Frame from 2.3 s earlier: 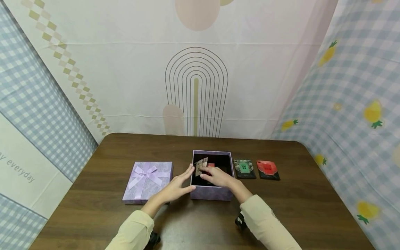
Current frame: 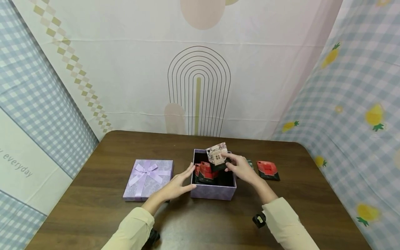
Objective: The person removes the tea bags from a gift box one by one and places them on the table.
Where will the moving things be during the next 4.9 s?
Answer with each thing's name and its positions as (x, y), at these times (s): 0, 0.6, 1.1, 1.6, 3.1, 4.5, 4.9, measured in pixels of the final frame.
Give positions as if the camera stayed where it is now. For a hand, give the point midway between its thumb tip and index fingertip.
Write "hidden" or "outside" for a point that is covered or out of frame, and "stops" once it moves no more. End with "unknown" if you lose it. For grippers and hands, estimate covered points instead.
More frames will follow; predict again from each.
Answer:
beige floral tea bag: (217, 157) (230, 156) (235, 156) (241, 157) (275, 165) (293, 174) (289, 172)
right hand: (225, 159) (237, 158) (242, 158) (249, 159) (278, 167) (302, 176) (298, 174)

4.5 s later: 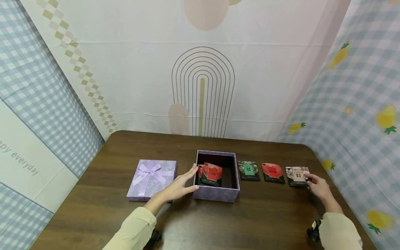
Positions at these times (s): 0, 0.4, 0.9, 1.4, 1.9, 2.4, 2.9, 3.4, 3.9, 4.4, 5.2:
right hand: (308, 179) (304, 177) (302, 174) (285, 166) (265, 163) (249, 159) (235, 159) (224, 162) (217, 166) (215, 169) (213, 177)

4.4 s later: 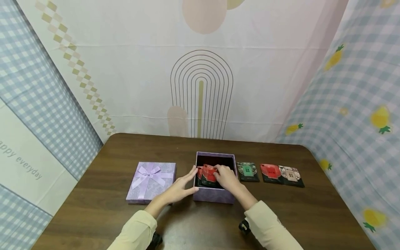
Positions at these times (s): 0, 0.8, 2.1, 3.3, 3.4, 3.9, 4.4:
red tea bag: (210, 175) (207, 175) (204, 170) (210, 165) (211, 165) (217, 165) (223, 167)
right hand: (214, 171) (212, 178) (206, 172) (217, 165) (218, 165) (225, 166) (231, 168)

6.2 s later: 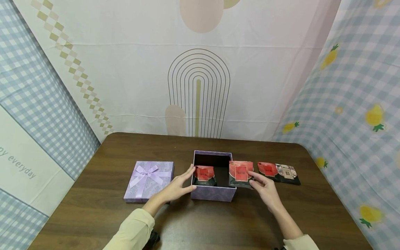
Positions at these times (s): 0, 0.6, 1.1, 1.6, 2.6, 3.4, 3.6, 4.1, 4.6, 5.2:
red tea bag: (241, 174) (247, 177) (250, 182) (250, 191) (248, 193) (249, 189) stops
right hand: (250, 176) (257, 179) (260, 184) (259, 192) (258, 194) (239, 166) (232, 164) (215, 164) (211, 165) (209, 170)

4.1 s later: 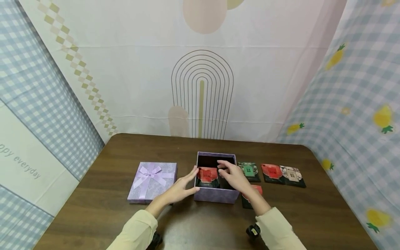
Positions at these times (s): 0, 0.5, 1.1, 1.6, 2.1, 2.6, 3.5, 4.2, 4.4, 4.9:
red tea bag: (209, 177) (209, 177) (207, 176) (207, 176) (206, 176) (207, 172) (207, 169) (209, 163) (211, 162) (219, 161)
right hand: (219, 165) (214, 166) (212, 171) (212, 178) (211, 177) (211, 171) (209, 170) (214, 165) (216, 164) (226, 164)

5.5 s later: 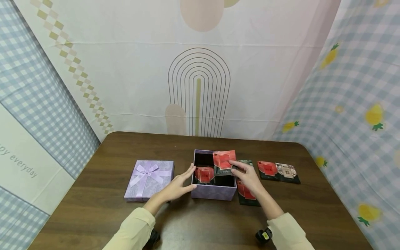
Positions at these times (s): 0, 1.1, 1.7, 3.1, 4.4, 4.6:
red tea bag: (225, 162) (243, 168) (256, 174) (275, 192) (270, 194) (270, 194)
right hand: (232, 165) (250, 171) (262, 176) (282, 196) (267, 177) (261, 172)

